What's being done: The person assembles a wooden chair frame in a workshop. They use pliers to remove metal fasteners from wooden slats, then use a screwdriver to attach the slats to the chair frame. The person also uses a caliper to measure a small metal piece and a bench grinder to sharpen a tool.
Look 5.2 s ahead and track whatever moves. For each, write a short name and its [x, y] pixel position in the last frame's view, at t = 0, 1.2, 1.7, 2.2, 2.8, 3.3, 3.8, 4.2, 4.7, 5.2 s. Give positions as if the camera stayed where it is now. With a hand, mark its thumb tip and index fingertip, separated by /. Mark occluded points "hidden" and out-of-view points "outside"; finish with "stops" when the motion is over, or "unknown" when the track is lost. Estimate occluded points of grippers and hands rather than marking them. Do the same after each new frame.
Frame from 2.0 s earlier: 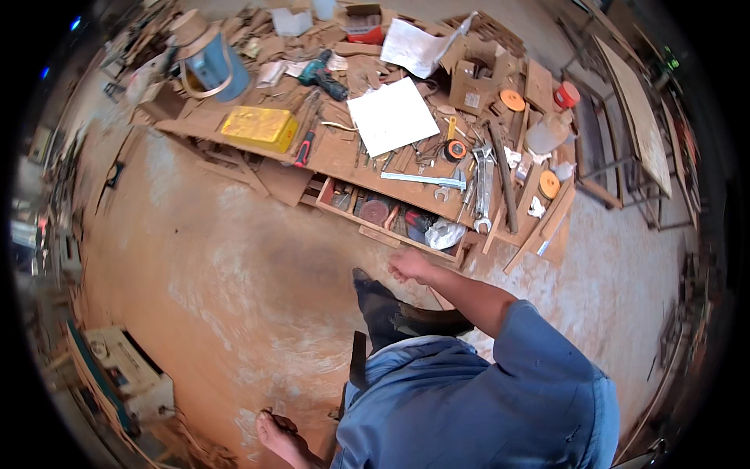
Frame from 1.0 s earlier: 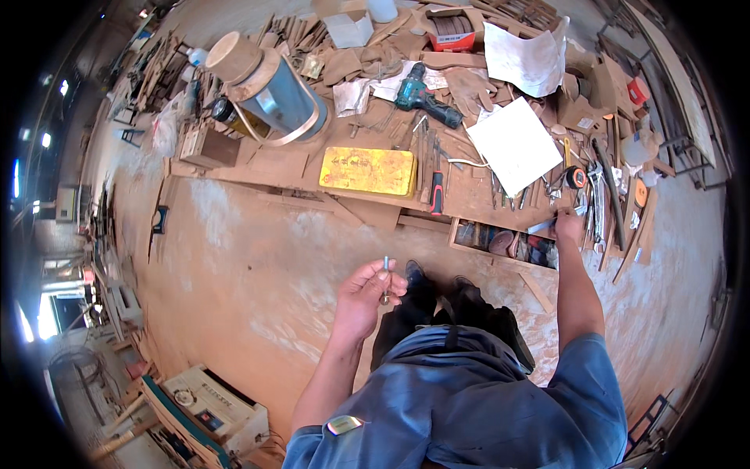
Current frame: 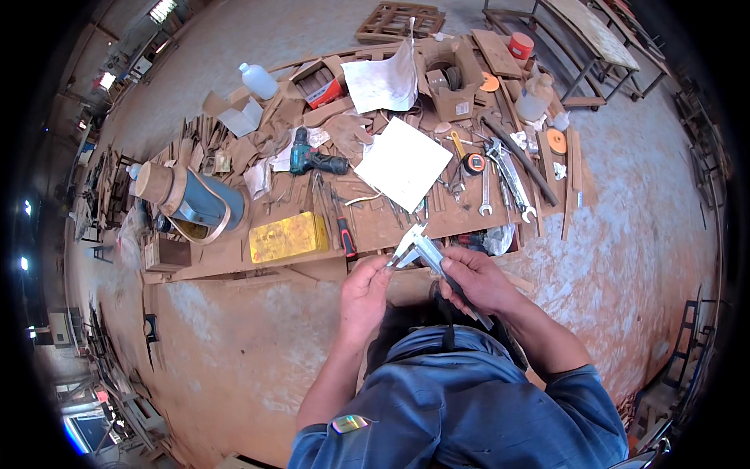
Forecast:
steel vernier caliper: [436, 260] [432, 268] [424, 273] [426, 275] [426, 273] [426, 272] stops
small metal bolt: [389, 265] [386, 272] [385, 279] stops
left hand: [389, 270]/[391, 261] [390, 273]/[394, 262] [390, 274]/[396, 258] [392, 282]/[396, 272] [392, 279]/[395, 268] [388, 280]/[391, 269] [390, 283]/[393, 272] [393, 285]/[395, 273] [392, 285]/[395, 273] [391, 279]/[394, 267]
right hand: [445, 261]/[432, 268] [438, 271]/[439, 286] [434, 279]/[434, 296] [438, 279]/[436, 292] [438, 277]/[441, 295] [435, 276]/[438, 290] [438, 278]/[439, 285] [440, 278]/[442, 284] stops

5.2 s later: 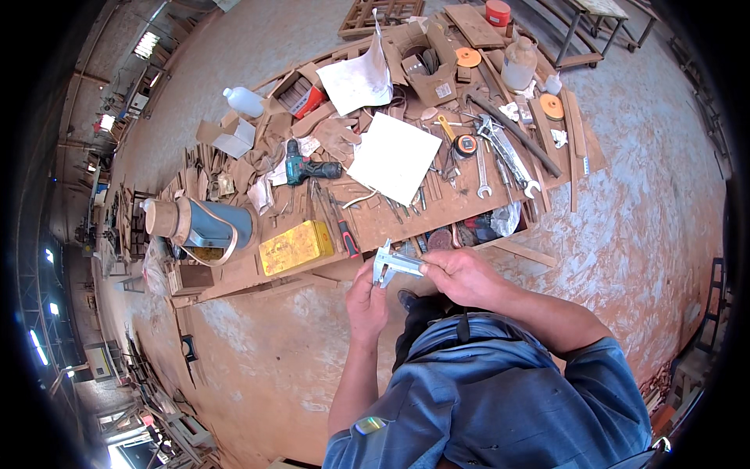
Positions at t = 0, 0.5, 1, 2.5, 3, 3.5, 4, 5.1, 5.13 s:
steel vernier caliper: [414, 266] [411, 264] [411, 272] [471, 176] stops
small metal bolt: [377, 284] [372, 281] [377, 292] [383, 286] [381, 216] stops
yellow tin lid: [291, 247] [291, 247] [291, 247] [291, 247] [291, 247] [291, 247] [292, 245] [299, 328] [298, 327]
left hand: [384, 278]/[386, 266] [378, 278]/[380, 266] [381, 289]/[384, 282] [391, 292]/[392, 290] [385, 227]/[380, 228] [348, 266]/[332, 246] [297, 269]/[293, 231] [317, 354]/[289, 326] [316, 354]/[288, 327]
right hand: [427, 269]/[432, 274] [422, 267]/[423, 268] [421, 272]/[422, 276] [495, 193]/[491, 197] [539, 275]/[537, 278] [481, 263]/[481, 262] [417, 300]/[423, 300] [315, 263]/[316, 258] [312, 263]/[312, 258]

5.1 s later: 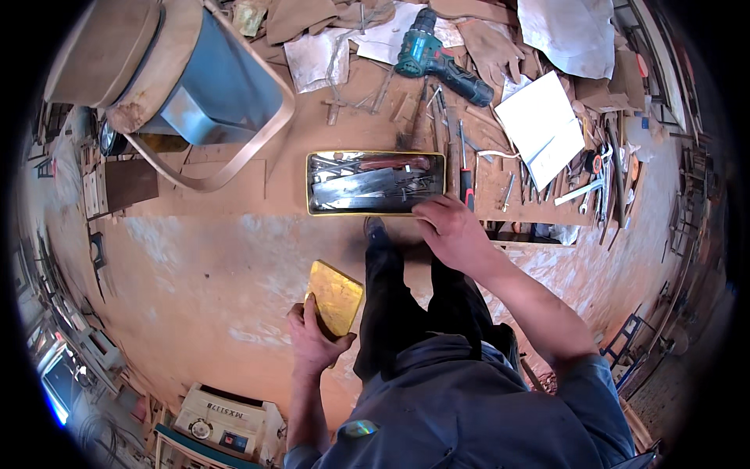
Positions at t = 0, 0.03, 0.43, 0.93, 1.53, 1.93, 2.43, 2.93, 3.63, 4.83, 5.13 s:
yellow tin lid: [333, 301] [331, 300] [330, 305] [332, 305] [331, 302] [331, 303] [324, 303] [304, 289] [383, 177] [386, 202] [386, 202]
metal drill bit: hidden hidden hidden hidden hidden hidden hidden [373, 177] [497, 228] [453, 341] [442, 359]
left hand: [350, 337]/[312, 296] [348, 336]/[309, 296] [348, 341]/[307, 300] [349, 339]/[309, 301] [349, 336]/[310, 299] [349, 336]/[310, 300] [344, 336]/[305, 301] [322, 327]/[282, 288] [368, 218]/[391, 160] [456, 342]/[448, 334] [447, 359]/[438, 350]
right hand: [422, 224]/[420, 215] [417, 222]/[415, 212] [376, 214]/[385, 190] [370, 213]/[380, 189] [357, 201]/[360, 173] [366, 190]/[364, 178] [357, 177]/[355, 167] [382, 155]/[379, 161] [504, 211]/[495, 214] [463, 357]/[469, 348] [449, 373]/[458, 363]

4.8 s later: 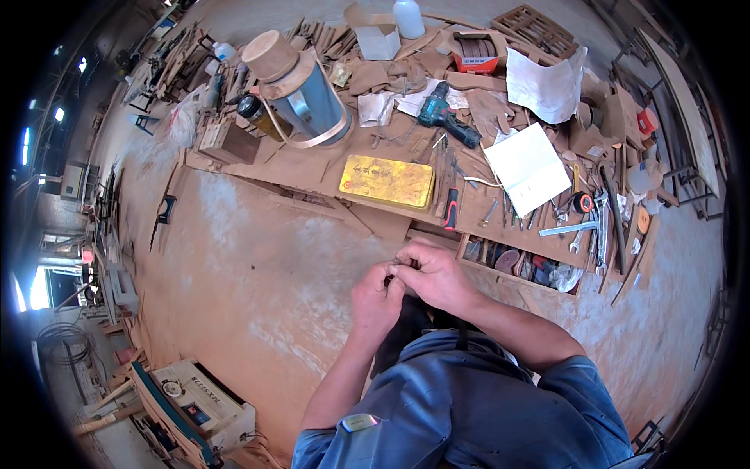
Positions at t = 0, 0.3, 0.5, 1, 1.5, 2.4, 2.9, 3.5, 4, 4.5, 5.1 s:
metal drill bit: [395, 263] [381, 269] [369, 272] [361, 277] [367, 279] [210, 316] [160, 274] [138, 200] [129, 155] [123, 150] [112, 144]
left hand: [401, 275]/[397, 266] [389, 281]/[385, 272] [376, 285]/[373, 277] [368, 289]/[367, 283] [374, 293]/[374, 284] [217, 321]/[220, 319] [164, 278]/[167, 276] [139, 203]/[141, 201] [130, 155]/[129, 155] [122, 150]/[123, 149] [112, 143]/[113, 143]
right hand: [396, 270]/[403, 267] [381, 276]/[390, 270] [366, 280]/[376, 275] [357, 288]/[369, 281] [368, 290]/[369, 282] [202, 320]/[207, 316] [154, 273]/[158, 274] [137, 198]/[139, 197] [154, 144]/[157, 145] [140, 125]/[142, 125] [128, 131]/[130, 132]

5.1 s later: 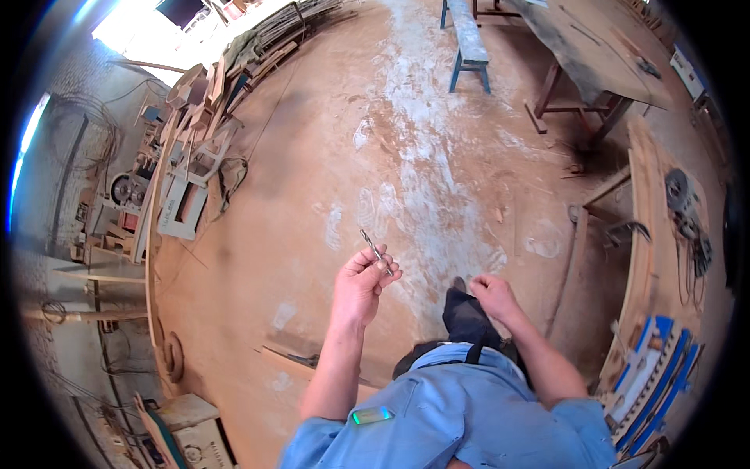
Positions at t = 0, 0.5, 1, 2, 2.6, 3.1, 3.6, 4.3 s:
metal drill bit: [375, 251] [358, 70] [341, 65] outside outside outside outside hidden
left hand: [383, 257]/[384, 247] [365, 72]/[363, 72] [347, 70]/[346, 70] outside outside outside outside [276, 2]/[277, 3]
right hand: [471, 283]/[470, 284] [491, 125]/[494, 132] [480, 88]/[478, 91] outside outside outside outside outside

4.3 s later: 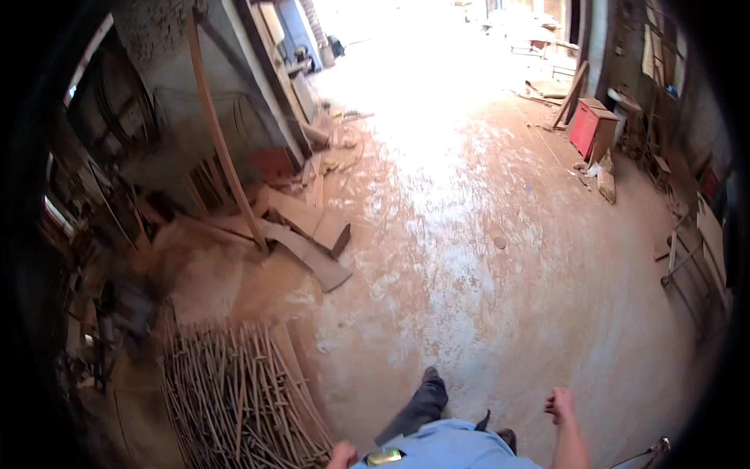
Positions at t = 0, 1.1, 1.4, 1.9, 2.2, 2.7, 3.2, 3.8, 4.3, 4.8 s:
metal drill bit: hidden hidden [353, 116] [345, 96] [341, 88] hidden hidden hidden [355, 83] [352, 99]
left hand: [352, 438]/[348, 438] [366, 162]/[367, 168] [353, 114]/[353, 119] [356, 122]/[357, 125] [341, 87]/[343, 89] [358, 97]/[358, 99] [343, 78]/[345, 80] [357, 80]/[357, 81] [354, 82]/[356, 83] [352, 98]/[354, 98]
right hand: [555, 388]/[552, 393] [469, 138]/[468, 140] [452, 127]/[452, 128] [404, 72]/[405, 73] [402, 78]/[403, 80] [374, 65]/[375, 66] [358, 68]/[359, 70] [356, 74]/[358, 76] [348, 73]/[349, 74] [340, 98]/[341, 99]

